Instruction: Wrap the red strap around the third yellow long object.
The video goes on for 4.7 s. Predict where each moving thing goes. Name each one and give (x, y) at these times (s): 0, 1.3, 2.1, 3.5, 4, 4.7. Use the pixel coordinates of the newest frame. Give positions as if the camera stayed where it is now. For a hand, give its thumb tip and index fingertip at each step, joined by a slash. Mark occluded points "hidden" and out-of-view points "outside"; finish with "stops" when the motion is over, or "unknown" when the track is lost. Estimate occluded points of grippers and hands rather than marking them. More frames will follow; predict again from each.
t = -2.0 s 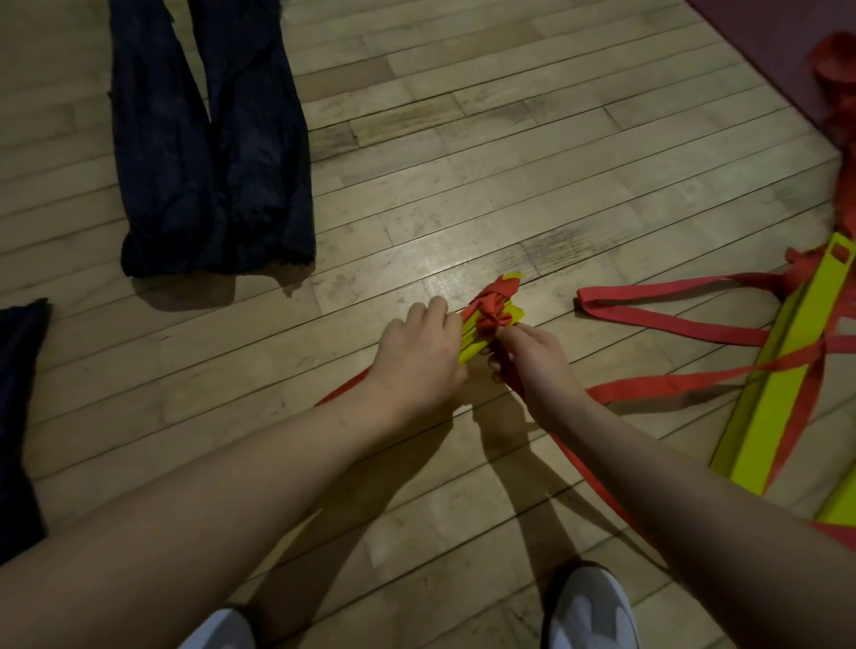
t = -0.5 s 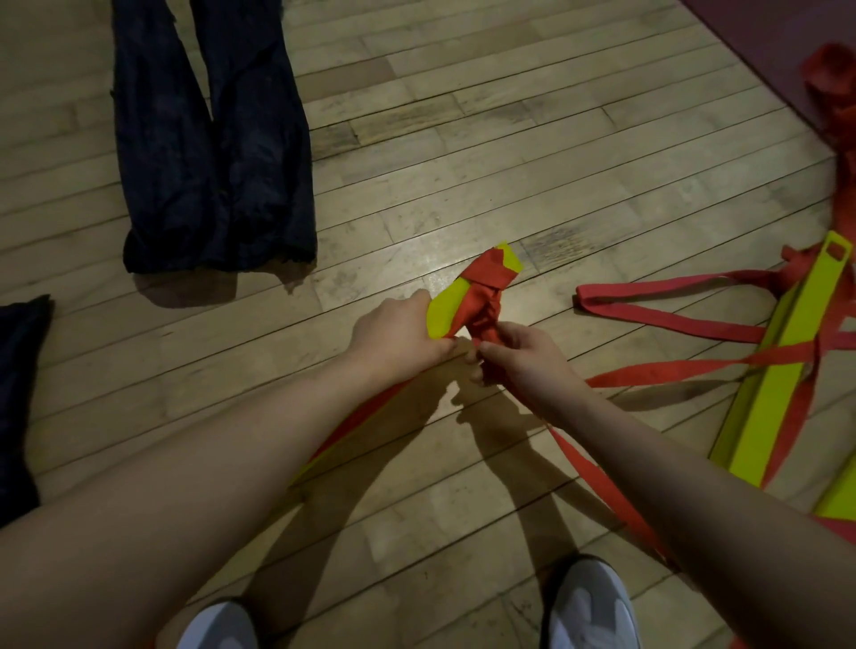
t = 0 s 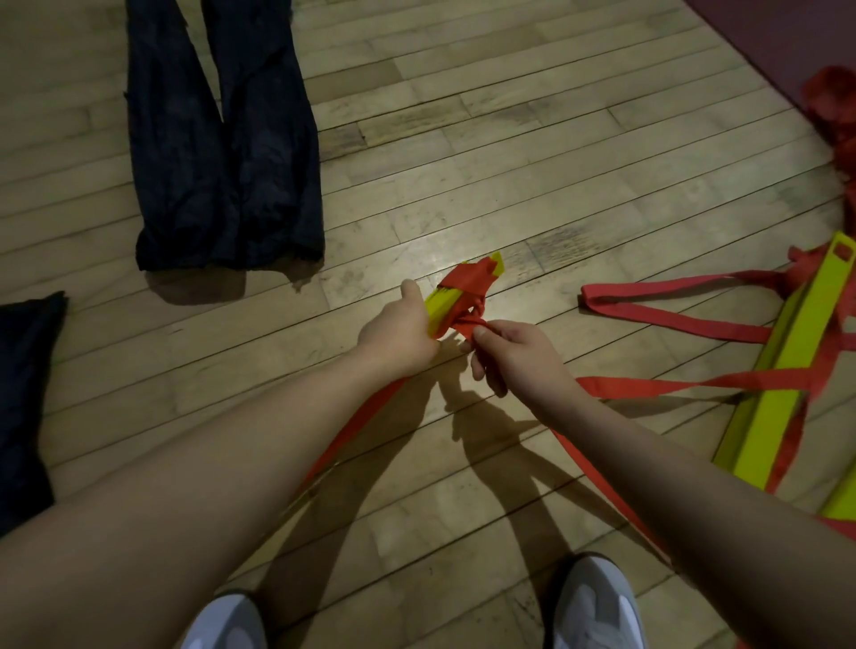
bundle of yellow slats: (439, 308) (360, 344) (359, 349) (416, 333) (401, 353) (389, 371)
long red strap: (471, 327) (394, 346) (393, 349) (458, 354) (440, 371) (440, 381)
left hand: (435, 335)/(416, 295) (372, 367)/(339, 322) (364, 364)/(349, 333) (421, 352)/(396, 294) (404, 378)/(388, 340) (406, 384)/(381, 341)
right hand: (477, 326)/(463, 351) (386, 344)/(385, 373) (391, 344)/(377, 360) (450, 363)/(444, 374) (427, 390)/(414, 382) (425, 383)/(419, 389)

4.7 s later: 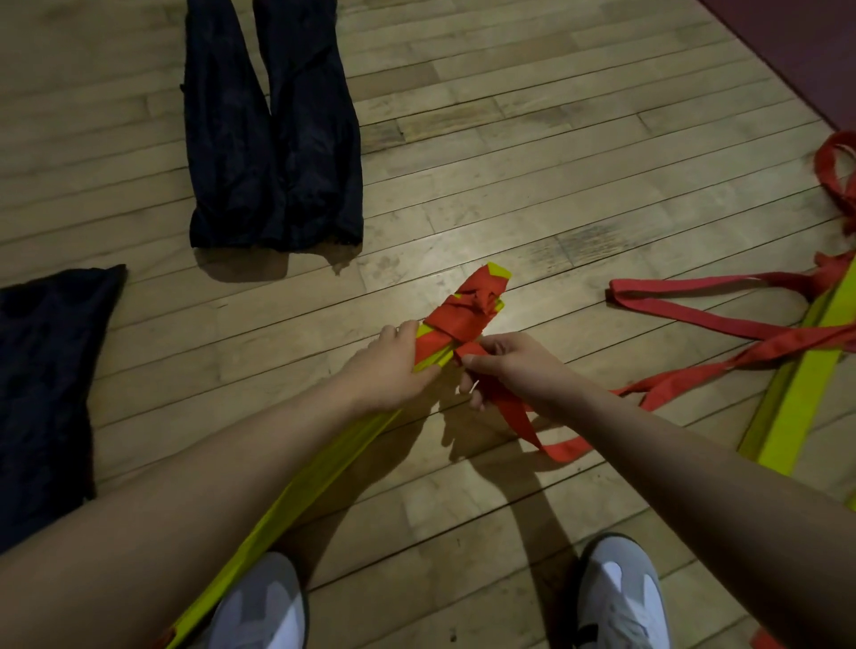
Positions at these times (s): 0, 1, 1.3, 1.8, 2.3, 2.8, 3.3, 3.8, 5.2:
bundle of yellow slats: (425, 351) (418, 351) (416, 353) (416, 333) (421, 356) (391, 327) (415, 354) (404, 343) (394, 344)
long red strap: (476, 359) (465, 359) (455, 358) (453, 360) (468, 366) (440, 354) (456, 362) (441, 358) (445, 367)
left hand: (442, 362)/(418, 323) (433, 365)/(401, 312) (432, 362)/(412, 332) (403, 343)/(401, 313) (432, 377)/(411, 315) (393, 344)/(377, 302) (423, 372)/(394, 334) (402, 357)/(380, 323) (400, 364)/(378, 330)
right hand: (463, 360)/(455, 367) (454, 366)/(445, 371) (448, 359)/(442, 373) (448, 379)/(443, 376) (459, 380)/(447, 379) (438, 375)/(426, 379) (445, 368)/(433, 375) (437, 370)/(434, 385) (443, 386)/(433, 397)

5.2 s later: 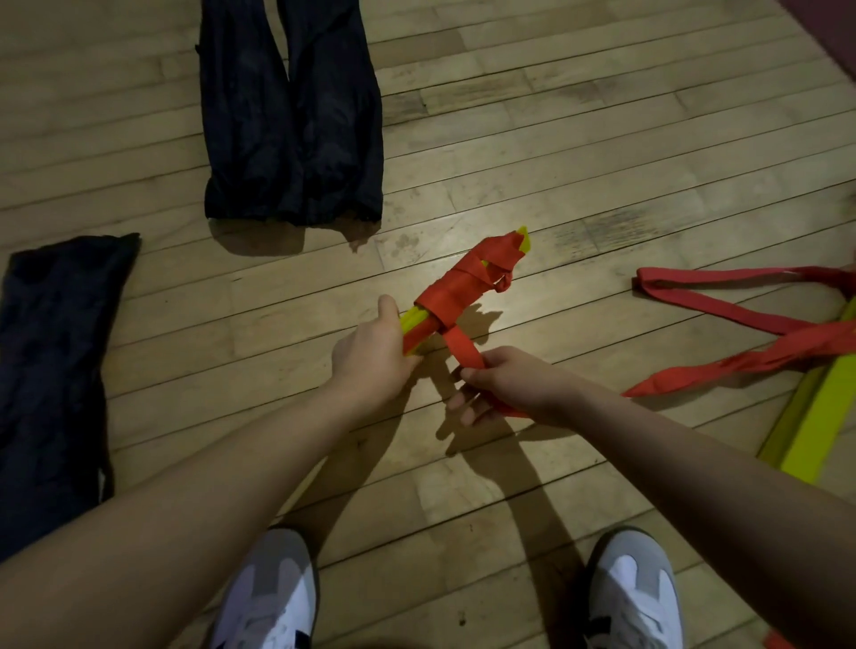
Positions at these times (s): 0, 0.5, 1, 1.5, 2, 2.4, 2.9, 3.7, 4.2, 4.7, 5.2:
bundle of yellow slats: (412, 325) (436, 359) (415, 350) (398, 325) (413, 356) (420, 336) (421, 328) (419, 343) (420, 348) (410, 345) (373, 336)
long red strap: (464, 351) (486, 363) (460, 364) (446, 357) (459, 373) (459, 358) (454, 354) (463, 360) (457, 353) (451, 346) (412, 349)
left hand: (418, 345)/(396, 310) (445, 382)/(423, 332) (422, 375)/(395, 329) (394, 349)/(382, 314) (425, 376)/(399, 346) (431, 355)/(406, 320) (412, 341)/(408, 302) (426, 360)/(417, 333) (420, 367)/(396, 313) (415, 365)/(407, 324) (372, 354)/(357, 291)
right hand: (462, 370)/(451, 380) (465, 370)/(454, 381) (455, 375)/(442, 388) (443, 378)/(430, 388) (451, 378)/(447, 400) (450, 370)/(446, 392) (452, 370)/(443, 385) (459, 374)/(450, 384) (450, 362)/(448, 376) (437, 353)/(432, 362) (406, 367)/(407, 379)

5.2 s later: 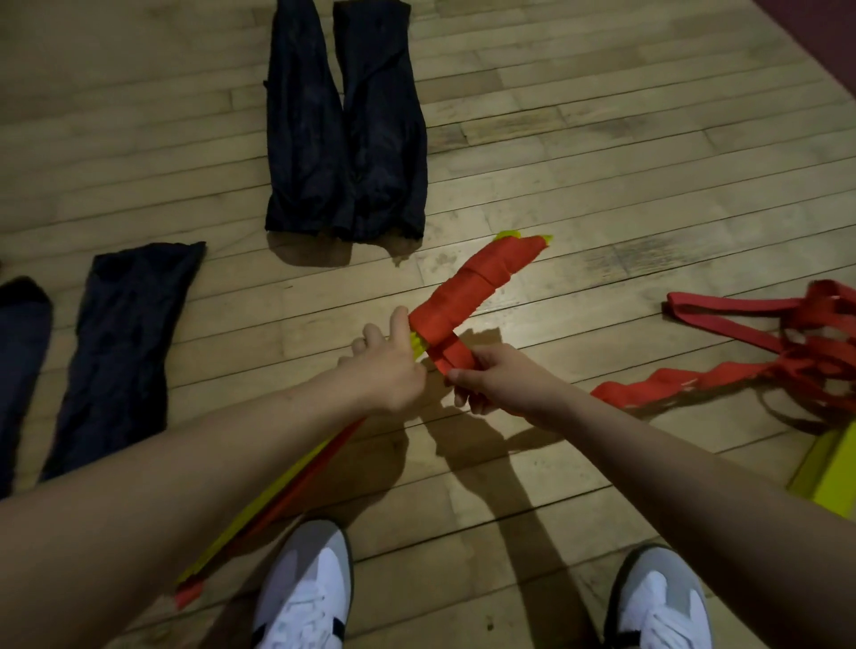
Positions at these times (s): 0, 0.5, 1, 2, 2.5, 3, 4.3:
bundle of yellow slats: (417, 343) (409, 334) (417, 362) (413, 370) (419, 357) (417, 361) (411, 383)
long red strap: (455, 356) (451, 350) (458, 373) (461, 374) (452, 362) (456, 372) (463, 396)
left hand: (416, 359)/(405, 301) (415, 349)/(388, 304) (435, 383)/(411, 358) (429, 386)/(406, 343) (424, 366)/(398, 335) (415, 377)/(407, 327) (428, 395)/(405, 375)
right hand: (449, 372)/(448, 384) (448, 368)/(449, 386) (447, 385)/(450, 395) (445, 387)/(445, 391) (437, 371)/(439, 381) (463, 392)/(451, 394) (453, 419)/(451, 421)

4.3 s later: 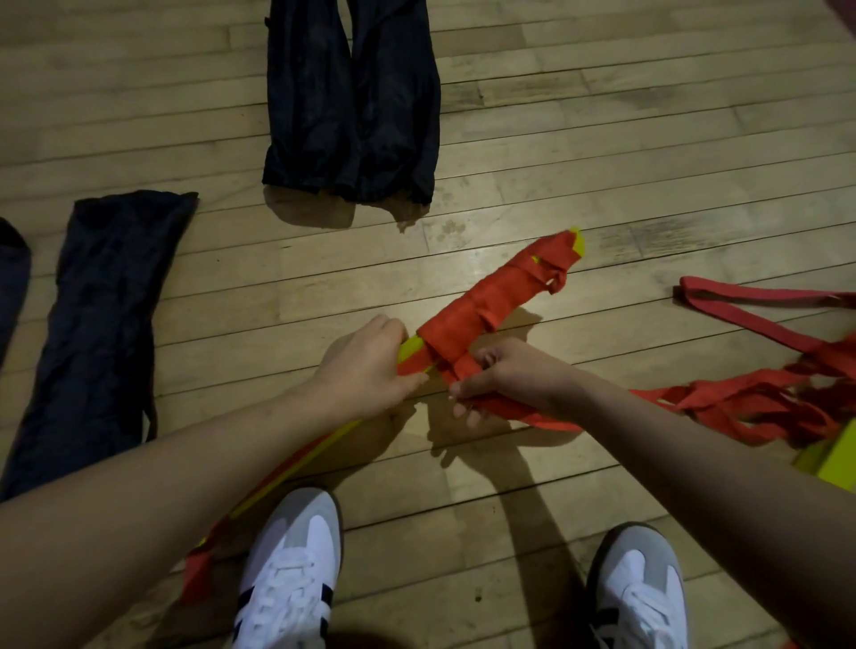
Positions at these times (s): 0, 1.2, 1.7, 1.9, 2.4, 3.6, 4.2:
bundle of yellow slats: (411, 353) (402, 356) (395, 340) (397, 349) (402, 348) (415, 355) (402, 327)
long red strap: (465, 369) (449, 371) (428, 358) (430, 360) (450, 368) (461, 355) (436, 340)
left hand: (428, 367)/(405, 345) (393, 374)/(394, 335) (384, 356)/(387, 320) (403, 365)/(387, 308) (411, 374)/(400, 345) (434, 373)/(413, 340) (413, 341)/(393, 299)
right hand: (454, 393)/(452, 395) (434, 385)/(452, 402) (423, 373)/(427, 389) (428, 372)/(424, 385) (439, 389)/(437, 393) (460, 357)/(456, 379) (440, 347)/(437, 366)

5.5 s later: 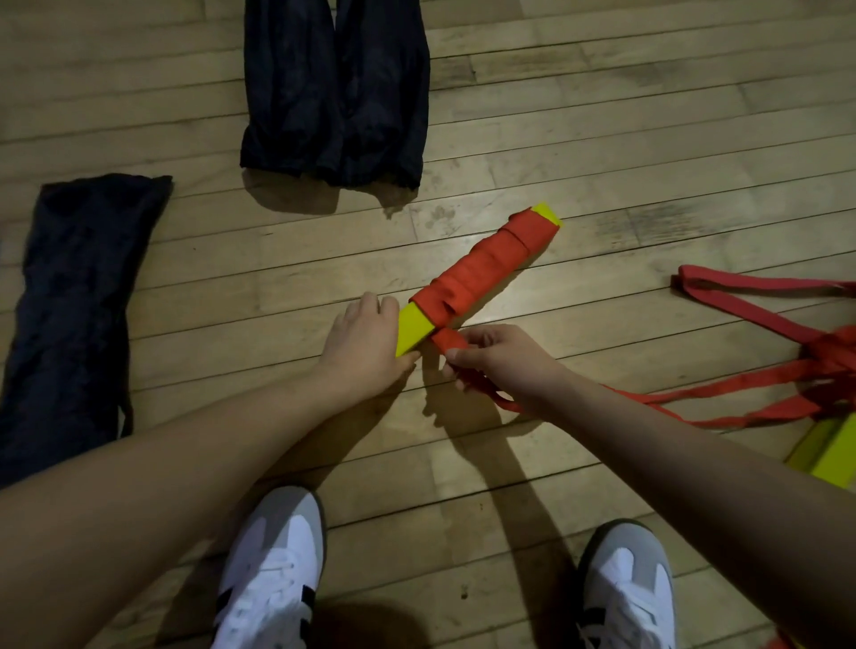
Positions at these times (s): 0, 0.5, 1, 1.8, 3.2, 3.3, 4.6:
bundle of yellow slats: (411, 328) (429, 286) (432, 274) (435, 298) (441, 300) (442, 292) (438, 279)
long red strap: (451, 343) (465, 298) (465, 297) (474, 334) (477, 338) (476, 331) (478, 319)
left hand: (419, 345)/(392, 305) (439, 299)/(409, 267) (419, 291)/(420, 260) (435, 308)/(419, 279) (431, 311)/(431, 274) (423, 309)/(429, 274) (423, 294)/(420, 240)
right hand: (446, 355)/(440, 358) (461, 308)/(457, 312) (465, 314)/(461, 318) (473, 355)/(471, 362) (481, 360)/(478, 366) (481, 352)/(477, 359) (478, 340)/(480, 346)

